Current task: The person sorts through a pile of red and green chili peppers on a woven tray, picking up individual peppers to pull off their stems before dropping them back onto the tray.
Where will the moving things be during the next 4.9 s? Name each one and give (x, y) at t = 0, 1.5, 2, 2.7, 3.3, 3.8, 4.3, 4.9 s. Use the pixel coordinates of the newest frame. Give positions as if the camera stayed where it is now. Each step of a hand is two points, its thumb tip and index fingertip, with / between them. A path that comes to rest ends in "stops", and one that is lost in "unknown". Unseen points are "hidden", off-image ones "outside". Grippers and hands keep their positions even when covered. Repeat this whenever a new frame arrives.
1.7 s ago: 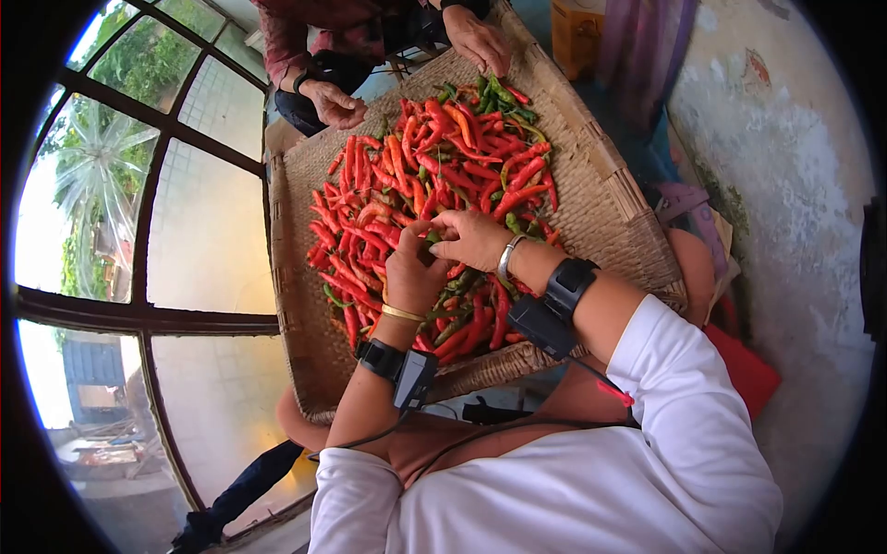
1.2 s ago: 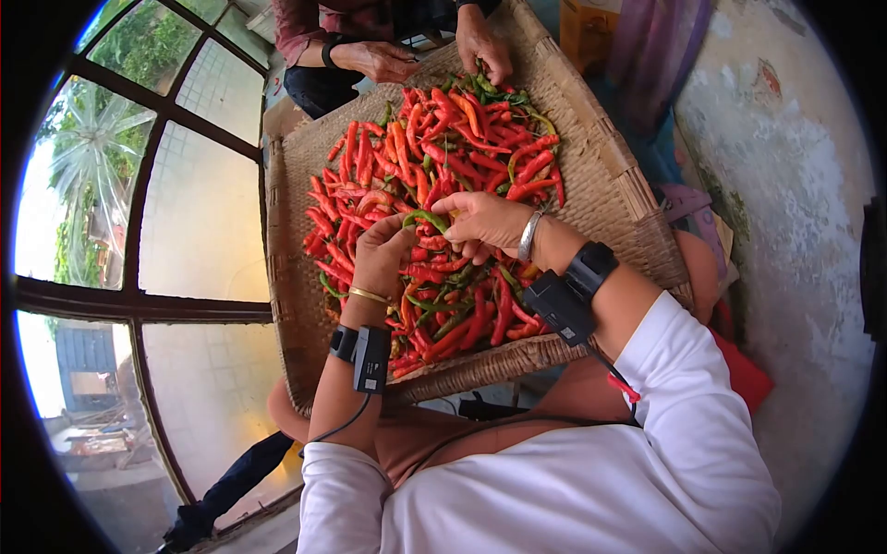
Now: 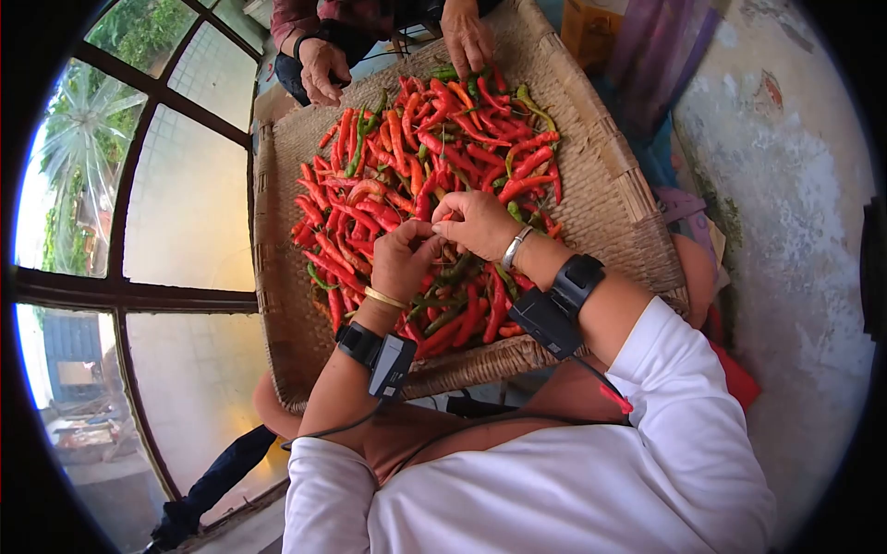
long curved red chili pepper: hidden hidden hidden hidden (369, 260) (408, 253) hidden hidden
left hand: (440, 241)/(437, 233) (417, 262)/(410, 250) (387, 273)/(379, 260) (358, 288)/(357, 282) (347, 272)/(346, 263) (361, 292)/(356, 287) (360, 299)/(358, 296) (364, 294)/(361, 289)
right hand: (434, 227)/(438, 225) (423, 267)/(425, 253) (426, 222)/(422, 226) (390, 125)/(396, 120) (390, 272)/(387, 264) (434, 250)/(431, 242) (404, 174)/(403, 164) (385, 236)/(395, 216)

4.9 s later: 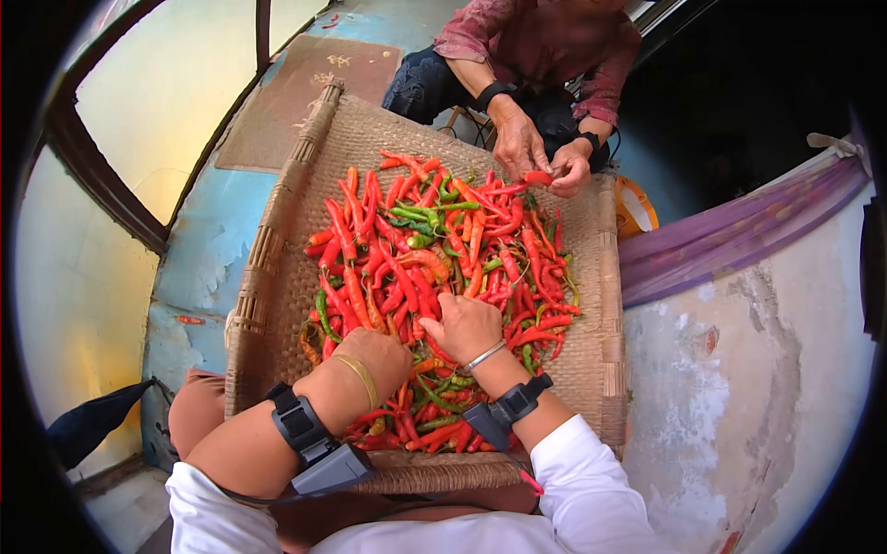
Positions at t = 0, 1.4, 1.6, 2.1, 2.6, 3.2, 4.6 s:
long red chili pepper: hidden hidden hidden (432, 318) (456, 291) hidden hidden
left hand: (397, 375)/(387, 365) (388, 354)/(384, 349) (384, 358)/(380, 355) (415, 337)/(421, 320) (397, 351)/(390, 346) (399, 350)/(394, 345) (425, 374)/(420, 355)
right hand: (429, 322)/(450, 311) (541, 250)/(548, 238) (434, 298)/(441, 279) (431, 338)/(438, 323) (498, 287)/(485, 278) (432, 278)/(445, 263) (489, 318)/(488, 301)

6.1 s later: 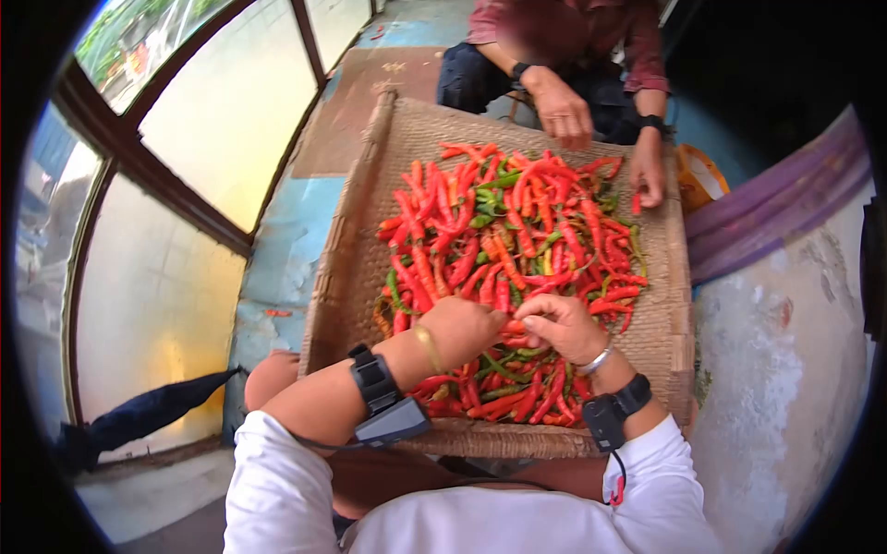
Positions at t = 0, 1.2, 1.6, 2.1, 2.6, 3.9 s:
orange-red chili pepper: hidden (506, 260) (516, 321) (532, 239) hidden hidden
left hand: (497, 338)/(489, 325) (471, 337)/(478, 323) (489, 312)/(502, 294) (479, 315)/(466, 309) (481, 328)/(470, 317) (487, 319)/(476, 308)
right hand: (526, 320)/(519, 318) (512, 280)/(527, 272) (522, 344)/(526, 333) (551, 240)/(554, 232) (524, 254)/(532, 236) (573, 267)/(564, 261)

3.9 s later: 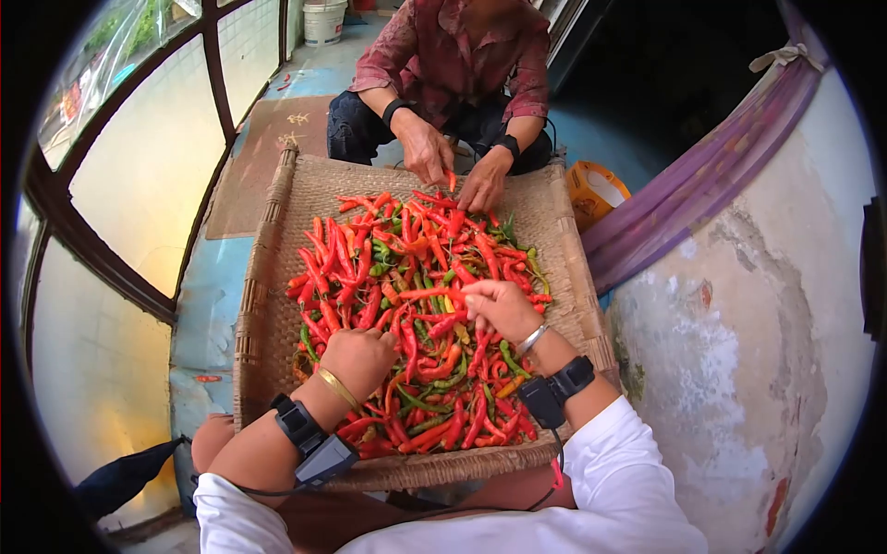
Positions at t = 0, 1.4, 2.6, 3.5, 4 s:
red chili pepper: hidden hidden (472, 362) (473, 352) (465, 266)
left hand: (396, 359)/(383, 350) (468, 417)/(464, 403) (470, 376)/(463, 351) (480, 372)/(470, 331) (468, 277)/(468, 278)
right hand: (468, 299)/(460, 295) (512, 402)/(501, 387) (497, 371)/(495, 346) (482, 331)/(474, 332) (506, 348)/(500, 346)

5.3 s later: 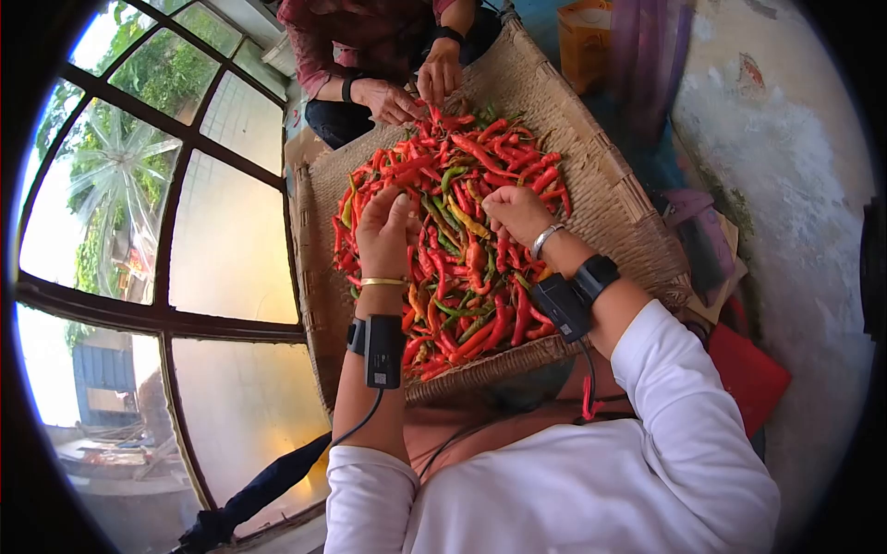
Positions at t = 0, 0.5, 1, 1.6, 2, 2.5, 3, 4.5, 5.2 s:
red chili pepper: hidden hidden hidden hidden (487, 285) (395, 178) hidden hidden hidden
left hand: (401, 195)/(402, 192) (495, 325)/(479, 320) (402, 263)/(411, 281) (530, 314)/(513, 311) (480, 259)/(477, 274) (382, 196)/(391, 203) (458, 276)/(439, 282) (455, 278)/(448, 260) (450, 280)/(445, 271)
right hand: (485, 203)/(487, 212) (476, 270)/(479, 265) (459, 258)/(458, 255) (482, 208)/(483, 215) (471, 222)/(476, 223) (487, 272)/(491, 264) (481, 273)/(486, 265) (466, 230)/(471, 240) (469, 236)/(475, 236)

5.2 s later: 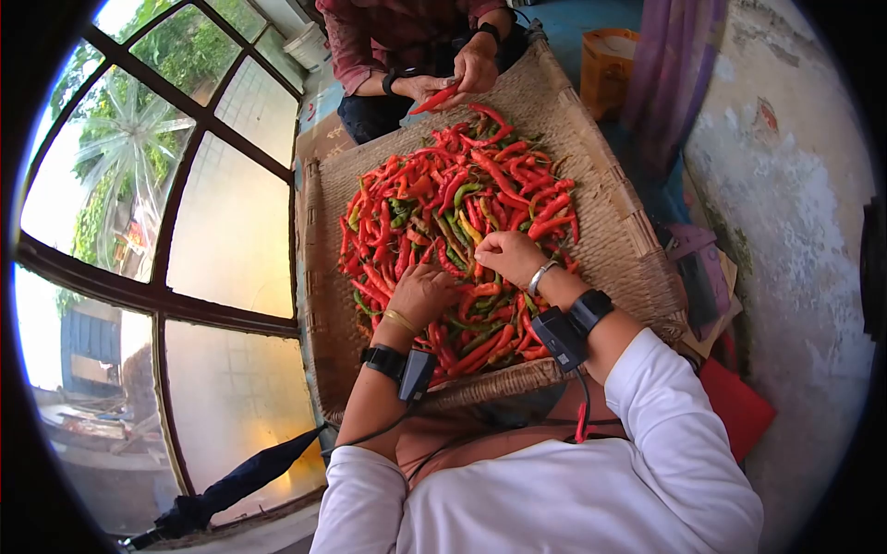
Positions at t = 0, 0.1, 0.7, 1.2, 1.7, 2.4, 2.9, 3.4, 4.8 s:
red chili pepper: hidden hidden (435, 268) (400, 233) hidden hidden hidden hidden hidden
small green chili pepper: hidden hidden hidden hidden hidden hidden hidden (450, 256) (455, 223)
left hand: (454, 295)/(451, 285) (453, 294)/(448, 284) (410, 262)/(412, 257) (380, 238)/(382, 230) (462, 271)/(448, 260) (479, 290)/(480, 287) (427, 220)/(421, 210) (452, 280)/(454, 274) (441, 232)/(442, 220)
right hand: (479, 254)/(484, 254) (471, 261)/(476, 256) (464, 282)/(467, 275) (484, 236)/(492, 252) (481, 273)/(485, 274) (469, 248)/(475, 256) (488, 229)/(488, 238) (484, 242)/(484, 250) (483, 232)/(489, 245)

